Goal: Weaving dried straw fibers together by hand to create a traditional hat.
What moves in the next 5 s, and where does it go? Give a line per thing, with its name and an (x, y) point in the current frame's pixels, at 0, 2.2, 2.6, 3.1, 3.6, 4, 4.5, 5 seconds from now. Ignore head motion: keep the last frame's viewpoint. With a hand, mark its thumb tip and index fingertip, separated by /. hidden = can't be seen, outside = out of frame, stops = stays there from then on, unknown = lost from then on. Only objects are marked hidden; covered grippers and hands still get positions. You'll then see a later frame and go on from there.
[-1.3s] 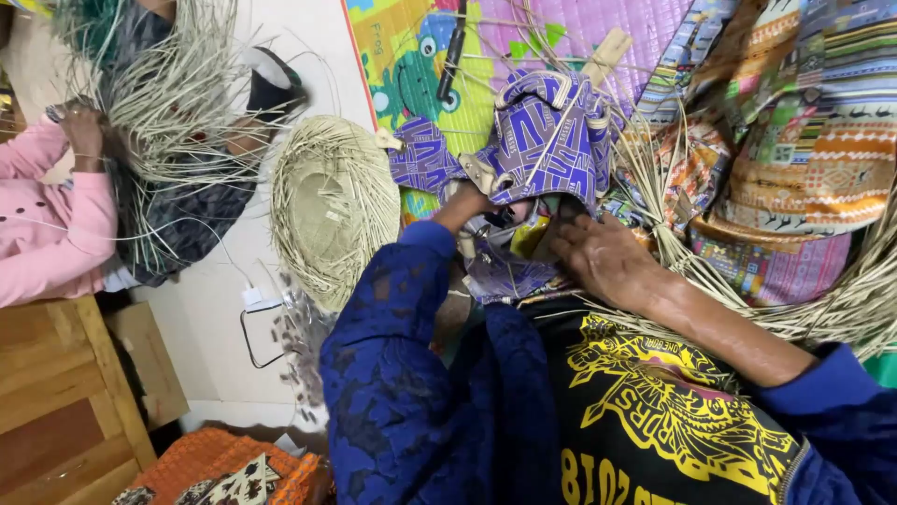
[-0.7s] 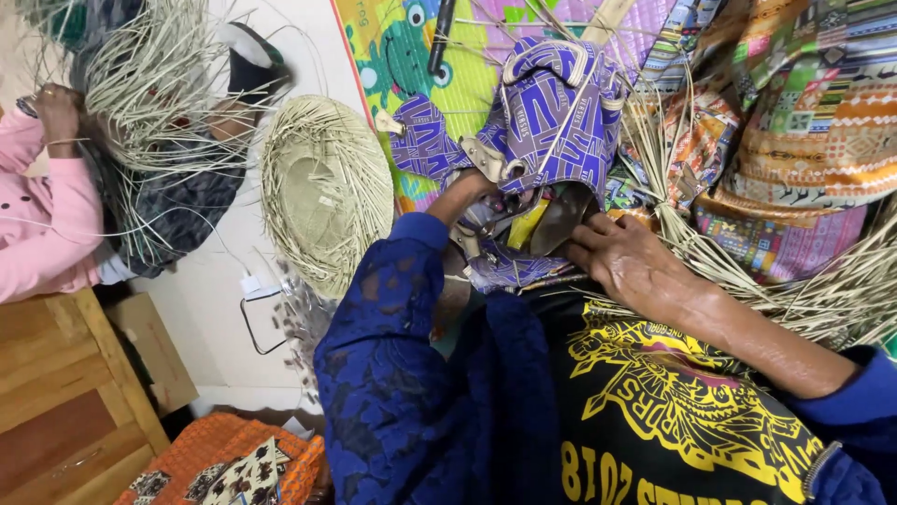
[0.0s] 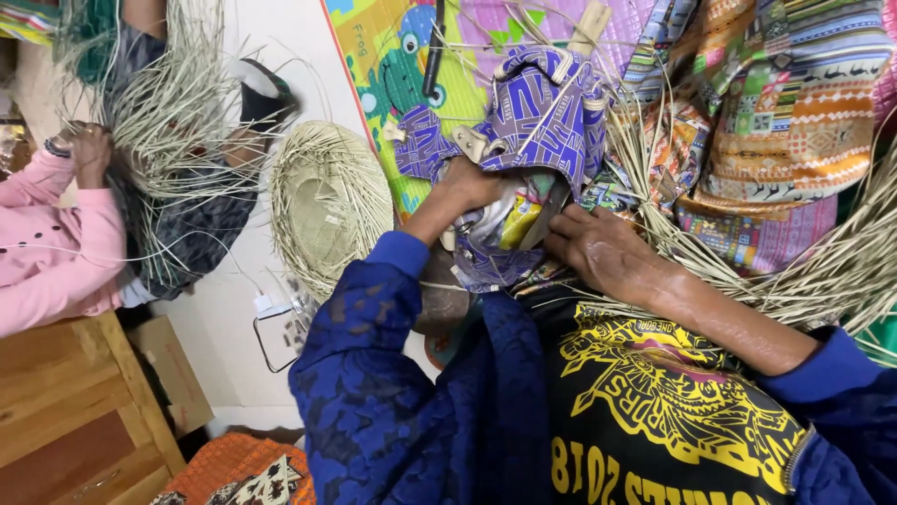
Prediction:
purple patterned bag: (533, 154) (544, 150) (544, 143) (541, 143) (507, 158) (500, 153) (510, 144) (516, 153)
left hand: (504, 192)/(491, 179) outside outside unknown
right hand: (560, 252)/(548, 247) (584, 194)/(580, 168) (572, 191)/(573, 181) (573, 198)/(575, 196) (549, 218)/(555, 214) (518, 240)/(527, 230) (514, 197)/(506, 176) (541, 95)/(525, 135)

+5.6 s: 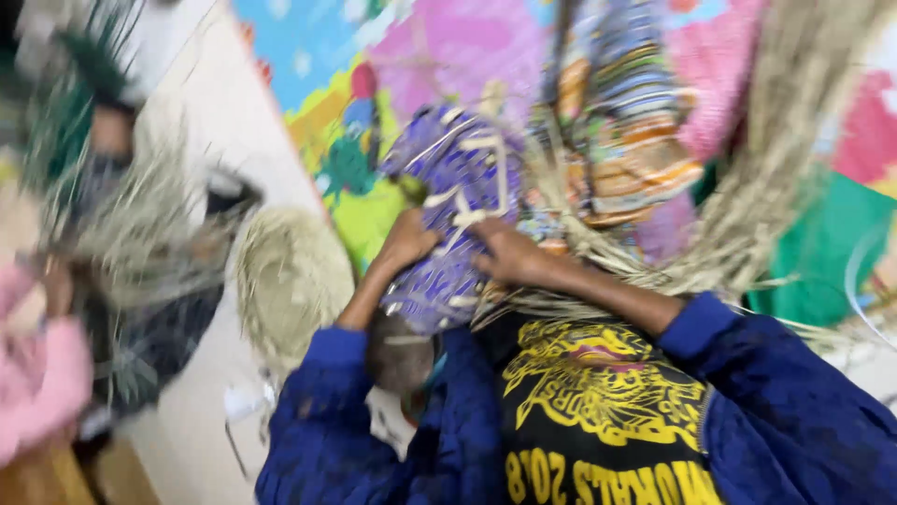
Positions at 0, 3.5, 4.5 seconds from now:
long tied straw bundle: (778, 126) (778, 126) (759, 138)
left hand: (437, 236)/(436, 235) (524, 148)/(521, 132) (854, 138)/(732, 101)
right hand: (471, 261)/(470, 233) outside (760, 136)/(735, 147)

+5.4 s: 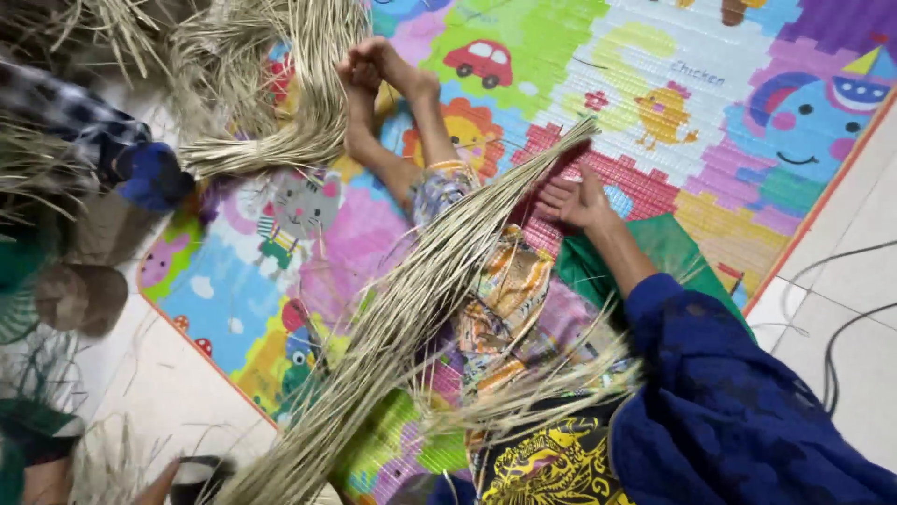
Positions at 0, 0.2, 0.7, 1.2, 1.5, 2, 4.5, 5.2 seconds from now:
long tied straw bundle: (444, 269) (415, 289) (385, 264) (421, 287) (424, 295) (386, 306) (519, 239) (765, 457)
right hand: (587, 153)/(556, 178) (586, 157)/(539, 167) (600, 96)/(571, 110) (665, 9)/outside outside (603, 103)/(588, 103) unknown

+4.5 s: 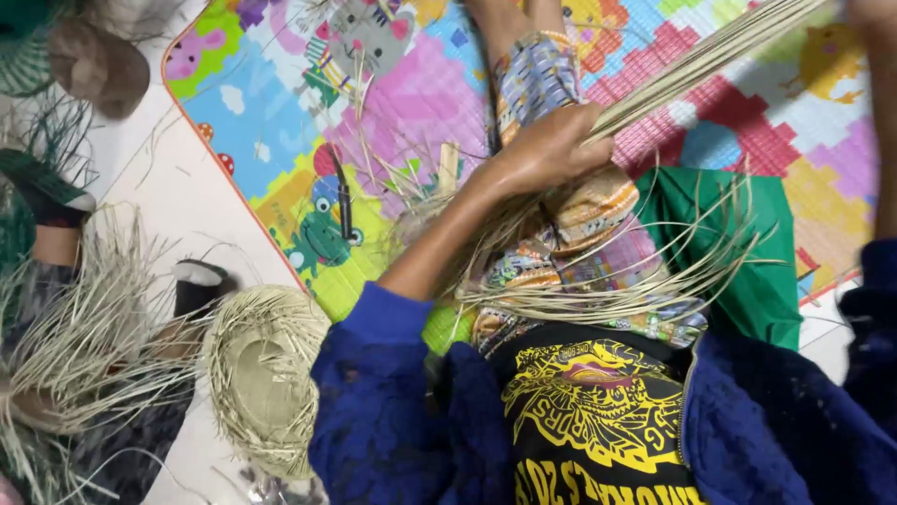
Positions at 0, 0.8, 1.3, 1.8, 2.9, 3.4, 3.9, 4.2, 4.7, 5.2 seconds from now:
long tied straw bundle: (603, 126) (781, 413) (773, 273) (540, 155) (543, 147) (605, 128) (586, 107) (594, 113) (582, 91) (589, 99)
left hand: (610, 151)/(596, 142) (637, 469)/(614, 468) (545, 328)/(538, 323) (492, 200)/(477, 211) (474, 179)/(458, 188) (474, 177)/(470, 180) (451, 169)/(443, 181) (469, 162)/(458, 173) (465, 155)/(453, 163) (479, 157)/(461, 172)

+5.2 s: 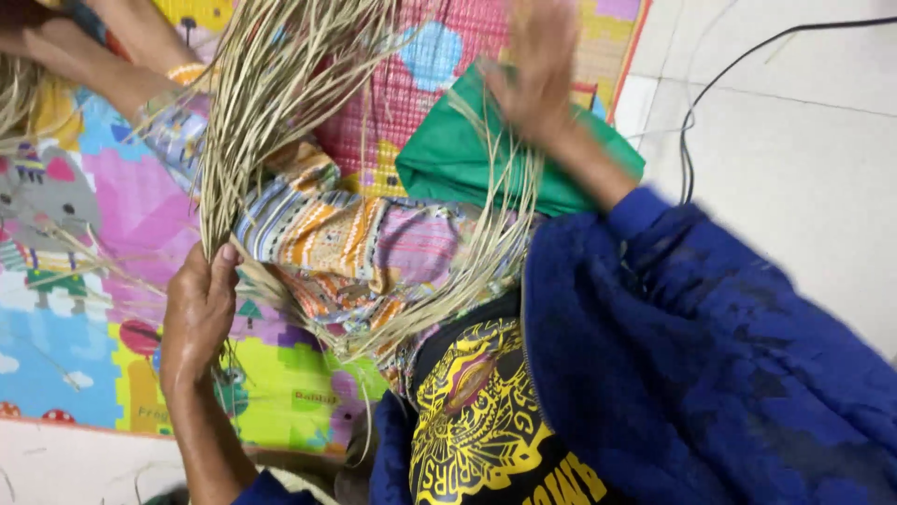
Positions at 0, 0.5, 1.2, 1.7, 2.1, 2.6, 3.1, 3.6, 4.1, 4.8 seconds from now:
long tied straw bundle: (280, 84) (316, 148) (343, 145) (366, 141) (354, 157) (322, 148) (319, 131) (332, 118) (329, 131) (307, 115)
black-handled knife: (207, 348) (207, 348) (207, 348) (217, 341) (179, 411) (284, 284) hidden hidden hidden hidden
left hand: (232, 244)/(241, 260) (289, 271)/(289, 248) (382, 300)/(379, 293) (251, 348)/(226, 358) (198, 400)/(193, 390) (298, 302)/(276, 290) (292, 278)/(229, 250) (298, 261)/(297, 250) (285, 257)/(287, 242) (253, 260)/(271, 255)

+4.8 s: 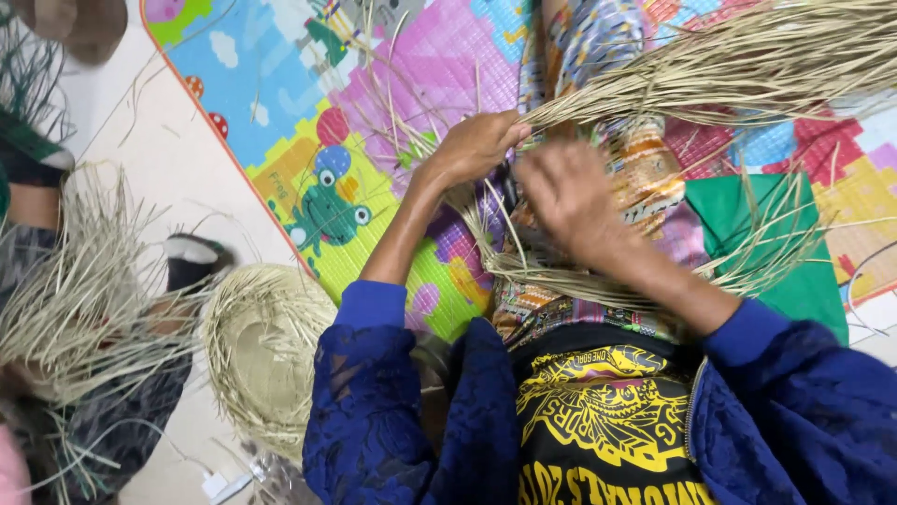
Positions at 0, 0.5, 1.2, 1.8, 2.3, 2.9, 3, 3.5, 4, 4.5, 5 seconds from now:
long tied straw bundle: (687, 77) (716, 72) (723, 65) (749, 54) (805, 23) (834, 24) (821, 25) (743, 59) (728, 55) (719, 57) (702, 66)
black-handled knife: hidden hidden hidden hidden (551, 70) hidden hidden hidden (580, 219) hidden hidden
left hand: (517, 130)/(518, 139) (540, 137)/(541, 156) (542, 137)/(546, 131) (558, 131)/(561, 135) (547, 124)/(543, 138) (554, 128)/(546, 142) (560, 125)/(551, 141) (531, 134)/(529, 141) (542, 119)/(538, 126) (543, 134)/(527, 145) (547, 133)/(532, 149)
right hand: (526, 169)/(512, 146) (490, 182)/(497, 183) (563, 140)/(553, 178) (570, 121)/(555, 149) (539, 114)/(520, 147) (551, 122)/(526, 148) (549, 125)/(531, 150) (562, 122)/(555, 163) (575, 116)/(572, 162) (564, 135)/(560, 179) (570, 138)/(574, 184)

